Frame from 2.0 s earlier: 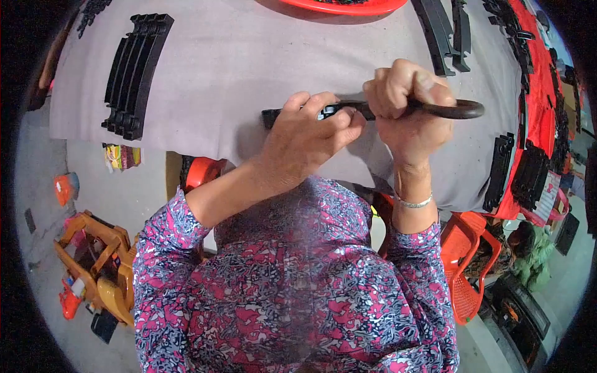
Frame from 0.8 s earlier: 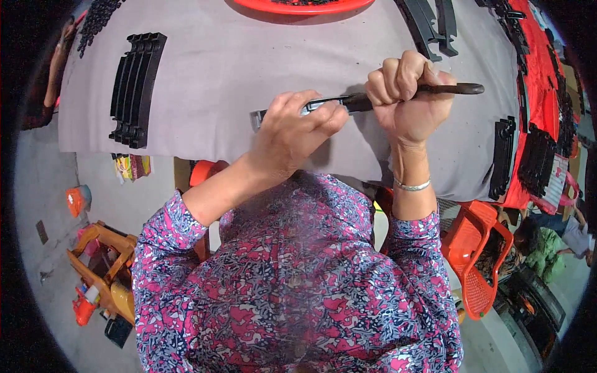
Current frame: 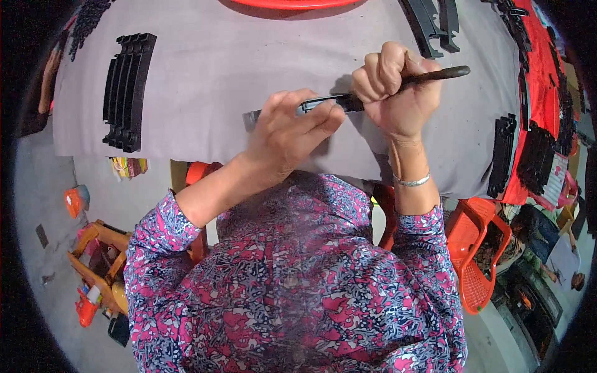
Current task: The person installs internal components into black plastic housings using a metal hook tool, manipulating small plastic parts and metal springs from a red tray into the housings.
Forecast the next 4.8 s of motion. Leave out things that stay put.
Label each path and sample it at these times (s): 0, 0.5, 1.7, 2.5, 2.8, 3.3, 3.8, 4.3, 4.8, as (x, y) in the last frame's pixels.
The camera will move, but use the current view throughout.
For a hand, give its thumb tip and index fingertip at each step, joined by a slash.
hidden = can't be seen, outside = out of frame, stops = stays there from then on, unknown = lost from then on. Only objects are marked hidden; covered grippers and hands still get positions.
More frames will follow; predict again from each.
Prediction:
metal hook tool with loop handle: (394, 86) (400, 87) (452, 83) (424, 115) (392, 131) (434, 81) (396, 44) (394, 44) (391, 44)
black plastic housing: (312, 107) (311, 106) (321, 107) (331, 96) (332, 104) (331, 101) stops
left hand: (317, 134)/(339, 116) (319, 130)/(339, 113) (309, 119)/(324, 108) (318, 95)/(330, 90) (319, 89)/(340, 79) (324, 134)/(339, 111) (330, 153)/(348, 107) (327, 149)/(350, 105) (327, 149)/(347, 115)
right hand: (431, 53)/(400, 88) (444, 54)/(407, 87) (492, 67)/(460, 86) (457, 88)/(432, 115) (436, 98)/(401, 128) (488, 59)/(451, 85) (417, 8)/(404, 41) (414, 10)/(402, 44) (408, 9)/(397, 42)

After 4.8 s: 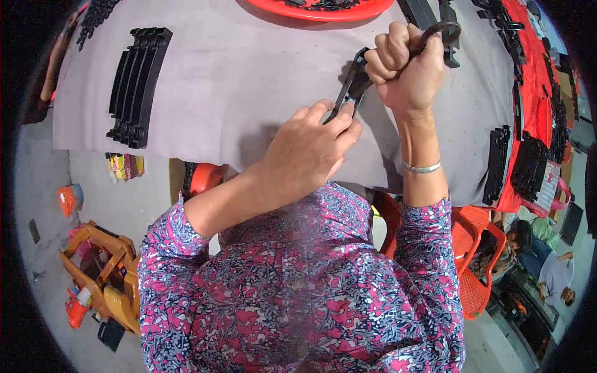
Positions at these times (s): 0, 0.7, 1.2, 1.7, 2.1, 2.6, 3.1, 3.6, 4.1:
metal hook tool with loop handle: (403, 60) (404, 62) (407, 60) (408, 59) (403, 58) (398, 59) (426, 88) (397, 81) (396, 81)
black plastic housing: (341, 108) (342, 109) (343, 109) (343, 108) (341, 109) (340, 111) (337, 103) (190, 87) (163, 81)
left hand: (336, 157)/(357, 124) (336, 156)/(352, 129) (336, 155)/(353, 129) (335, 155)/(354, 130) (335, 154)/(354, 130) (335, 153)/(352, 129) (326, 136)/(337, 97) (201, 121)/(181, 86) (178, 106)/(118, 96)
right hand: (420, 28)/(409, 58) (421, 28)/(407, 60) (425, 28)/(417, 57) (427, 26)/(420, 57) (423, 24)/(414, 55) (416, 27)/(406, 58) (434, 47)/(419, 55) (392, 56)/(392, 66) (390, 58)/(391, 66)

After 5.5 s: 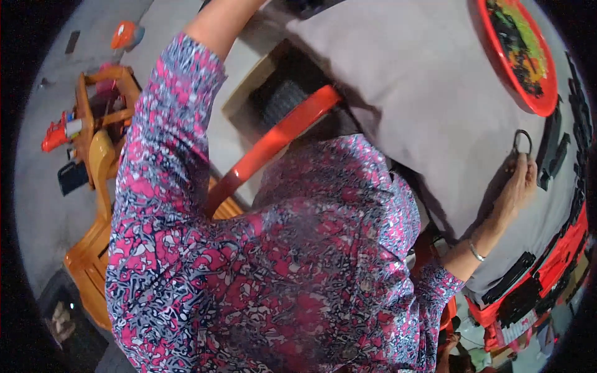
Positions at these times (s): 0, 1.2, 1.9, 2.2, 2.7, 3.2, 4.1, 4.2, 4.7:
metal hook tool with loop handle: (515, 170) (514, 176) (511, 164) (516, 176) (516, 183) (515, 188) stops
bunch of black plastic housings: (308, 6) (290, 102) hidden hidden hidden hidden hidden hidden hidden
black plastic housing: (558, 157) (558, 157) (558, 157) (558, 157) (558, 157) (555, 169) (467, 152) (464, 153) (464, 158)
left hand: outside (284, 109)/(273, 101) (277, 80)/(271, 92) (287, 81)/(288, 87) (293, 55)/(294, 57) (220, 12)/(206, 7) (451, 155)/(482, 134) (446, 153)/(475, 134) (442, 150)/(472, 139)
right hand: (522, 154)/(514, 161) (532, 161)/(522, 169) (524, 156)/(517, 165) (519, 175)/(516, 173) (508, 165)/(510, 164) (558, 177)/(556, 183) (481, 162)/(484, 159) (493, 155)/(493, 151) (542, 76)/(544, 75)

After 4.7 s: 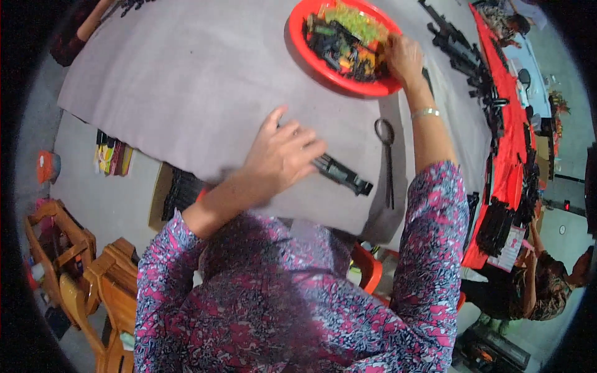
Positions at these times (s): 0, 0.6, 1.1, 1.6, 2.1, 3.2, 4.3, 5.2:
metal hook tool with loop handle: (389, 157) (389, 157) (389, 157) (389, 157) (389, 157) (389, 157) (387, 142) (412, 171)
black plastic housing: (322, 164) (326, 172) (331, 181) (328, 179) (334, 181) stops
small green plastic insert: hidden hidden (347, 183) (336, 178) hidden (331, 175) (338, 174) (338, 173)
left hand: (305, 168)/(321, 145) (305, 178)/(311, 158) (317, 189)/(322, 170) (324, 188)/(330, 167) (332, 181)/(341, 169) (319, 181)/(334, 154) (317, 181)/(330, 162) (318, 182)/(331, 163)
right hand: (387, 41)/(390, 39) (395, 53)/(403, 58) (355, 189)/(360, 182) (346, 182)/(351, 181) (342, 183)/(348, 180) (337, 194)/(340, 181) (379, 133)/(389, 124) (470, 150)/(429, 159)

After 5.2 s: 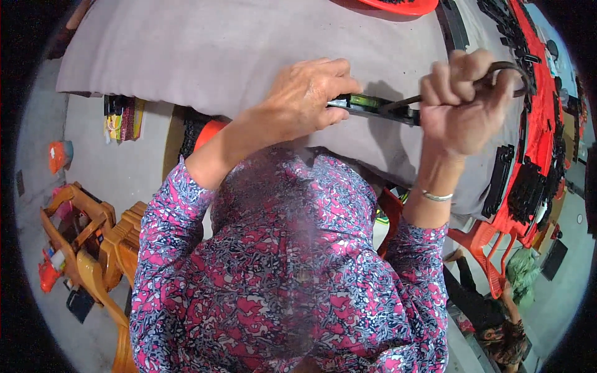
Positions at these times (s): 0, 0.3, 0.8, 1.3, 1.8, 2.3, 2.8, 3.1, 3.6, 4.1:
metal hook tool with loop handle: (455, 91) (427, 92) (418, 92) (442, 102) (436, 107) (425, 83) (420, 72) (417, 67) stops
black plastic housing: (358, 104) (356, 106) (351, 105) (359, 103) (360, 101) (341, 105) (345, 92) (345, 91) (344, 91) (344, 85)
small green plastic insert: (364, 101) (365, 104) (360, 101) (363, 100) (364, 99) (346, 103) (347, 94) (348, 95) (348, 96) (346, 86)
small black plastic insert: hidden hidden hidden hidden hidden hidden hidden hidden outside (364, 22)
left hand: (340, 111)/(355, 89) (344, 112)/(356, 92) (343, 116)/(355, 92) (340, 111)/(355, 89) (342, 111)/(353, 88) (315, 94)/(328, 87) (316, 84)/(350, 77) (314, 94)/(347, 77) (314, 96)/(347, 78) (339, 21)/(343, 10)
right hand: (518, 79)/(474, 80) (482, 76)/(440, 89) (460, 69)/(427, 96) (487, 82)/(453, 107) (478, 87)/(446, 109) (408, 55)/(403, 67) (405, 49)/(411, 48) outside outside (379, 35)/(383, 20)

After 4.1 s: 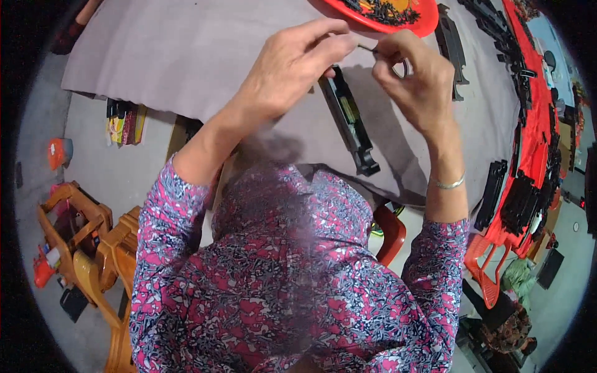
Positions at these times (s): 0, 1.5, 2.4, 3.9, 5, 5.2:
metal hook tool with loop handle: (410, 84) (410, 84) (410, 84) (410, 84) (416, 87) (447, 86)
black plastic housing: (345, 107) (354, 133) (345, 133) (347, 131) (357, 130) (355, 130)
small black plastic insert: (367, 48) (362, 133) (350, 131) (357, 130) hidden hidden
left hand: (344, 47)/(347, 35) (339, 143)/(343, 121) (332, 142)/(352, 107) (326, 151)/(351, 140) (339, 153)/(367, 137) (340, 154)/(368, 138)
right hand: (380, 60)/(384, 46) (376, 140)/(380, 134) (368, 132)/(373, 129) (378, 129)/(385, 126) (415, 87)/(417, 82) (441, 87)/(441, 91)

